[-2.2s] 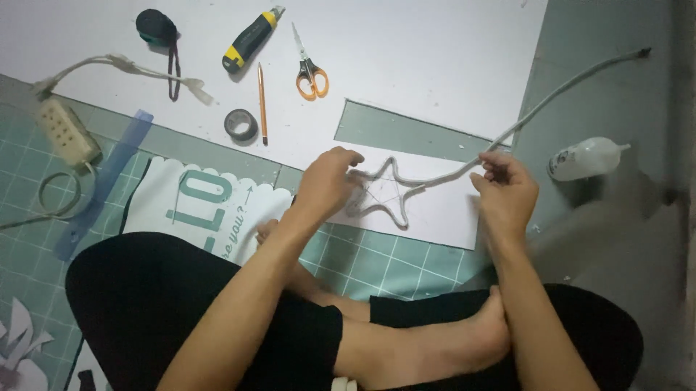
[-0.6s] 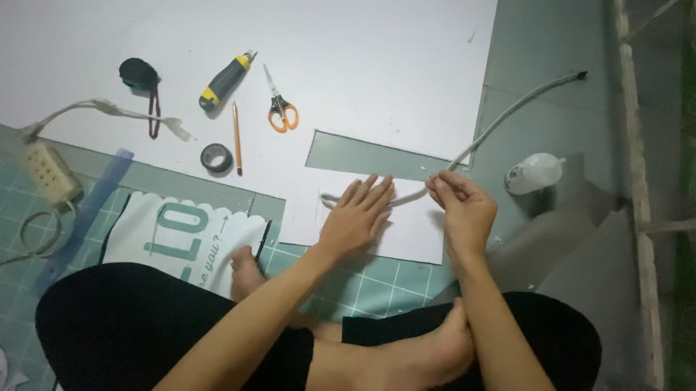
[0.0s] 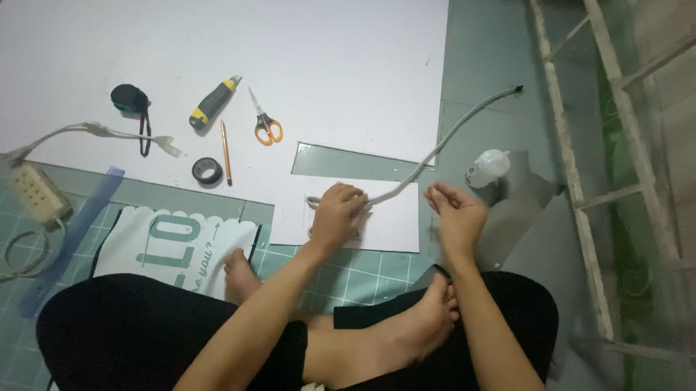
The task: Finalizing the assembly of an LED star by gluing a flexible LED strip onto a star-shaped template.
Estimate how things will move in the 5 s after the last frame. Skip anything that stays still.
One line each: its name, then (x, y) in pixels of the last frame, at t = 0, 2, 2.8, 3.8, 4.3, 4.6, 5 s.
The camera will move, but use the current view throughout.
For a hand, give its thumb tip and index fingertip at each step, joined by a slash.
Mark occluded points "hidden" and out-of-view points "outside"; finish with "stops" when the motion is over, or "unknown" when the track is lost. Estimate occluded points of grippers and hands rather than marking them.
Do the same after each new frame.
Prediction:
flexible LED strip bent into a star: (375, 201) (377, 198) (360, 189) stops
translucent glue bottle: (489, 168) (489, 168) (485, 164) (414, 213) stops
left hand: (368, 206)/(369, 198) outside (348, 190)/(346, 188) (344, 196)/(346, 190) (327, 185)/(329, 180) (322, 181)/(322, 177) (323, 181)/(323, 177)
right hand: (433, 194)/(436, 185) (534, 192)/(526, 187) (464, 163)/(501, 159) (396, 218)/(421, 199) (397, 220)/(422, 202) (395, 219)/(422, 201) (392, 219)/(417, 202)

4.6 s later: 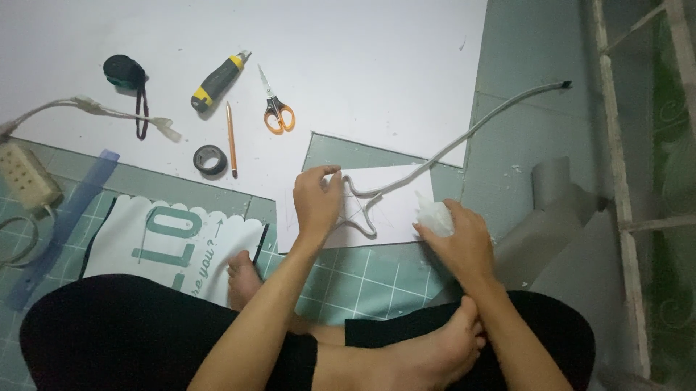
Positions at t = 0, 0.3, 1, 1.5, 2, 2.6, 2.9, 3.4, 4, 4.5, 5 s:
translucent glue bottle: (436, 219) (432, 220) (431, 218) (430, 218) (429, 218) (428, 218) (428, 219) (443, 233) (441, 243) stops
right hand: (416, 223)/(446, 203) (414, 223)/(440, 204) (415, 224)/(438, 207) (412, 224)/(438, 206) (412, 222)/(436, 210) (414, 223)/(436, 213) (413, 223)/(433, 214) (420, 241)/(448, 217) (424, 245)/(444, 227) (425, 247)/(443, 233) (421, 247)/(441, 240)

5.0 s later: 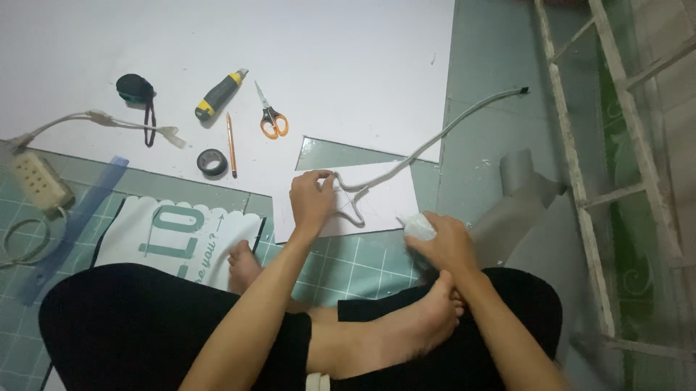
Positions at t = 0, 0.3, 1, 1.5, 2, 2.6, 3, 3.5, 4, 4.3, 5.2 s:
flexible LED strip bent into a star: (368, 185) (367, 186) (367, 186) (368, 184) (368, 183) (375, 179) (380, 171) (371, 171) (369, 174) (366, 168) (372, 188)
translucent glue bottle: (419, 228) (418, 229) (450, 203) (477, 175) (471, 175) (474, 166) stops
left hand: (329, 179)/(329, 176) (329, 179)/(330, 176) (342, 186)/(340, 176) (358, 193)/(358, 183) (360, 193)/(361, 183) (365, 186)/(368, 178) (364, 179)/(367, 177) (358, 181)/(358, 179) (357, 181)/(355, 182) (356, 181)/(353, 183) (356, 190)/(363, 183)
right hand: (401, 234)/(419, 229) (404, 233)/(421, 226) (434, 205)/(463, 195) (459, 181)/(494, 175) (452, 182)/(486, 172) (444, 212)/(473, 203) (427, 192)/(428, 191) (421, 179)/(423, 171) (391, 160)/(388, 151) (398, 149)/(386, 147) (380, 211)/(382, 210)

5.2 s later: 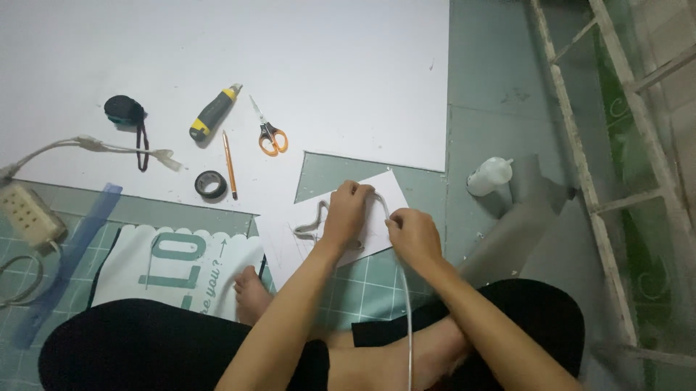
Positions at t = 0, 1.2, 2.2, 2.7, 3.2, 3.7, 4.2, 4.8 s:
flexible LED strip bent into a star: (380, 198) (385, 205) (392, 233) (393, 237) (394, 241) (392, 242) (390, 228) (375, 199)
small white star template board: (361, 222) (366, 219) (344, 217) (344, 217) (344, 217) (344, 217) (344, 217) (356, 221)
left hand: (364, 200)/(370, 192) (372, 195)/(375, 195) (388, 217)/(383, 204) (390, 218)/(384, 199) (390, 219)/(381, 191) (389, 220)/(381, 190) (386, 217)/(383, 190) (347, 220)/(349, 196)

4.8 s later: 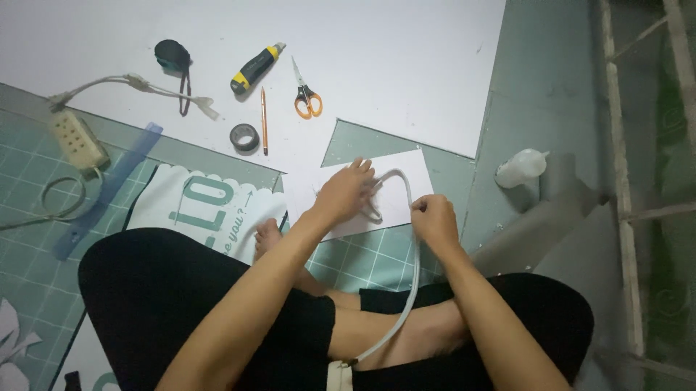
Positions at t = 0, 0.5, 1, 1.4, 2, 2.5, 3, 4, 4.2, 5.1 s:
flexible LED strip bent into a star: (400, 176) (401, 174) (399, 173) (396, 171) (397, 172) (393, 171) (394, 170) (397, 168) (400, 168) (403, 162)
small white star template board: (378, 194) (377, 189) (377, 189) (377, 189) (377, 189) (376, 193) (378, 192) (376, 189) (379, 189) (385, 176)
left hand: (370, 193)/(375, 170) (371, 207)/(373, 173) (371, 208)/(373, 174) (374, 205)/(374, 174) (393, 191)/(388, 163) (356, 172)/(360, 167) (370, 188)/(370, 183) (337, 196)/(318, 182) (340, 189)/(325, 180) (358, 193)/(345, 176)
right hand: (417, 212)/(411, 208) (416, 211)/(411, 208) (411, 204)/(413, 200) (406, 189)/(406, 188) (403, 187)/(403, 188) (423, 193)/(424, 180) (423, 190)/(424, 181) (415, 200)/(416, 191) (417, 200)/(419, 193) (420, 189)/(421, 192)

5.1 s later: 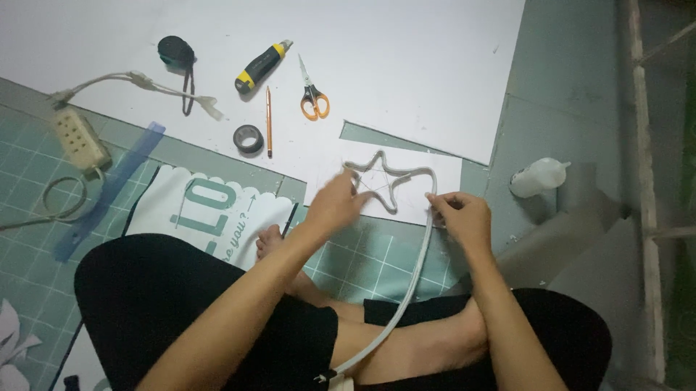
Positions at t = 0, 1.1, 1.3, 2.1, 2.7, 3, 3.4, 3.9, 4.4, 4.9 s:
left hand: (370, 204)/(358, 185) (305, 221)/(316, 224) (301, 201)/(310, 199) (303, 199)/(304, 189) (329, 209)/(332, 205) (347, 222)/(352, 224) (349, 227)/(356, 226) (347, 233)/(355, 231) (349, 236)/(355, 236) (355, 227)/(360, 227)
right hand: (435, 200)/(436, 203) (429, 211)/(436, 189) (430, 207)/(435, 190) (416, 219)/(434, 189) (413, 220)/(431, 195) (417, 215)/(432, 193) (444, 192)/(444, 190) (454, 192)/(455, 191) (450, 189)/(460, 193) (455, 186)/(453, 187)

